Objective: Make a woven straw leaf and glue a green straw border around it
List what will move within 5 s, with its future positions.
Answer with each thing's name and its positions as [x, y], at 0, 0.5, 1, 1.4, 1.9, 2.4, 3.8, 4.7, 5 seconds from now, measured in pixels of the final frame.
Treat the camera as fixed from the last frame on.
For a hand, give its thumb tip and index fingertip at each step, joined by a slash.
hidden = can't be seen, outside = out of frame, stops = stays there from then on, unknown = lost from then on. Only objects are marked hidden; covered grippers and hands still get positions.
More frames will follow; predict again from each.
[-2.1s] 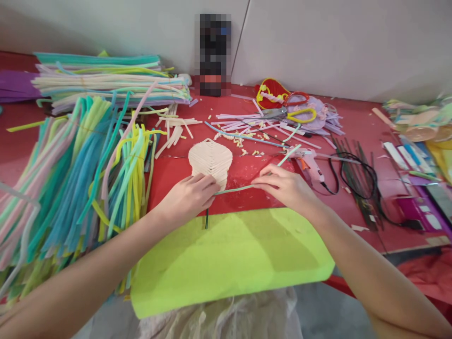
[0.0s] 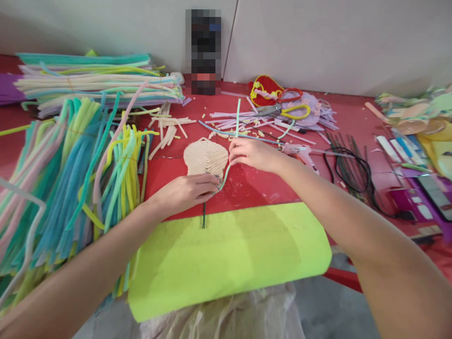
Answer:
mint green pipe cleaner: [235, 143] [232, 158] stops

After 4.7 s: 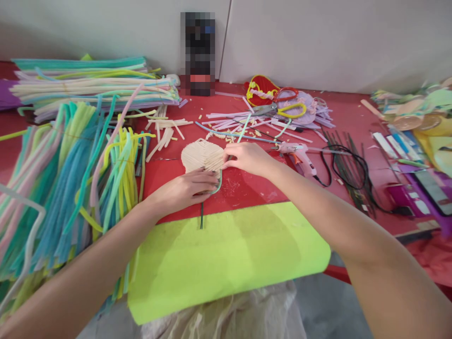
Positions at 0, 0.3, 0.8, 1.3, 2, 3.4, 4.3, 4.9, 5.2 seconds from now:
right hand: [223, 165]/[225, 164] [223, 165]/[225, 164] [223, 166]/[226, 164] [223, 165]/[225, 164] [224, 165]/[225, 164] [220, 194]/[220, 166] [217, 194]/[219, 174] stops

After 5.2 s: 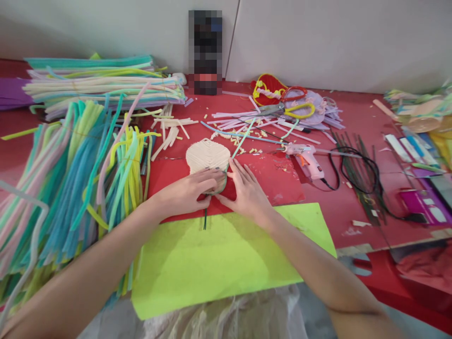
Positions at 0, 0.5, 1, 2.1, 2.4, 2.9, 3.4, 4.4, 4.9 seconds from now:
left hand: [210, 197]/[218, 195] [211, 194]/[219, 193] [209, 192]/[218, 193] [207, 190]/[219, 193] stops

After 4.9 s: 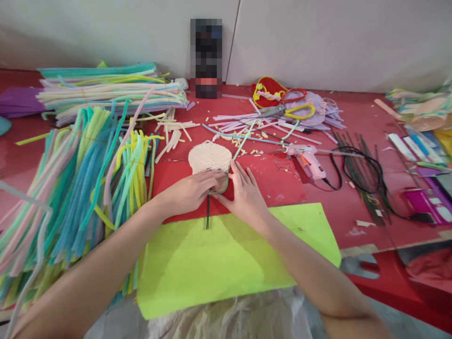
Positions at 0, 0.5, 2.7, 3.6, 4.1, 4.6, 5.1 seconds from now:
cream woven leaf with stem: [210, 166] [210, 166] [210, 159] [208, 156] [216, 158] [214, 148] [235, 172]
mint green pipe cleaner: [234, 157] [235, 158] [249, 145] [244, 133] [260, 136] [257, 102] [194, 189]
left hand: [210, 189]/[220, 193] [209, 189]/[219, 194] [209, 192]/[213, 184] [199, 154]/[189, 145] [204, 155]/[195, 147] [199, 153]/[189, 139] [221, 202]/[222, 199]
right hand: [214, 195]/[225, 176] [214, 195]/[226, 168] [242, 174]/[234, 171] [236, 163]/[232, 160] [237, 171]/[236, 172] [236, 165]/[236, 168] [256, 188]/[245, 184]

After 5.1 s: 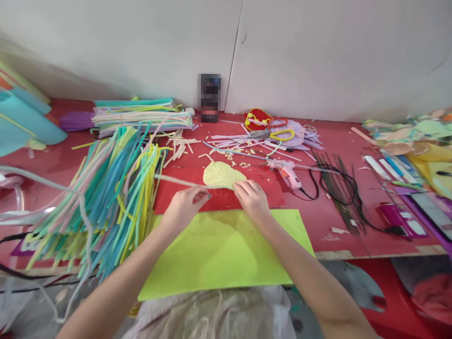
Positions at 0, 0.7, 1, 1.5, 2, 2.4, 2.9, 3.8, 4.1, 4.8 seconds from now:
cream woven leaf with stem: [223, 176] [226, 175] [227, 174] [226, 175] [234, 159] [232, 148] [215, 162] [214, 174] stops
mint green pipe cleaner: [189, 185] [209, 196] [206, 197] [206, 197] [208, 135] [255, 124] [244, 165] [239, 189] stops
left hand: [209, 196]/[210, 195] [217, 195]/[220, 194] unknown
right hand: [238, 189]/[231, 187] [236, 192]/[227, 190] [237, 193]/[229, 188] [243, 189]/[232, 180] [252, 163]/[247, 159] [250, 155]/[249, 154] [242, 175]/[239, 171] [290, 173]/[298, 175] [282, 172]/[288, 172] [269, 182]/[281, 177]

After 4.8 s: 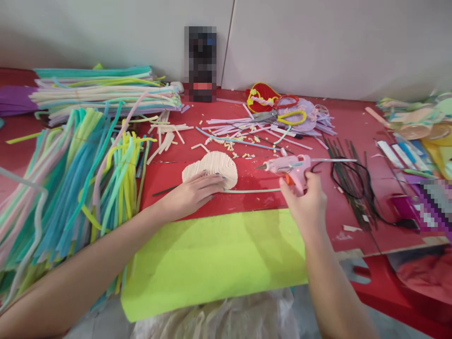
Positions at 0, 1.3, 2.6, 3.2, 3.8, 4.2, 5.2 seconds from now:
mint green pipe cleaner: [242, 191] [227, 193] [247, 185] [246, 162] stops
pink hot glue gun: [292, 169] [257, 196] [300, 195] [261, 197] [256, 196] [256, 197] [263, 199]
left hand: [212, 195]/[227, 191] [213, 195]/[212, 198] [237, 187]/[236, 188] [232, 178]/[233, 177] stops
right hand: [281, 180]/[296, 174] [249, 207]/[262, 199] [283, 204]/[294, 212] [255, 209]/[266, 200] [249, 209]/[261, 199] [250, 210]/[262, 199] [257, 212]/[268, 202]

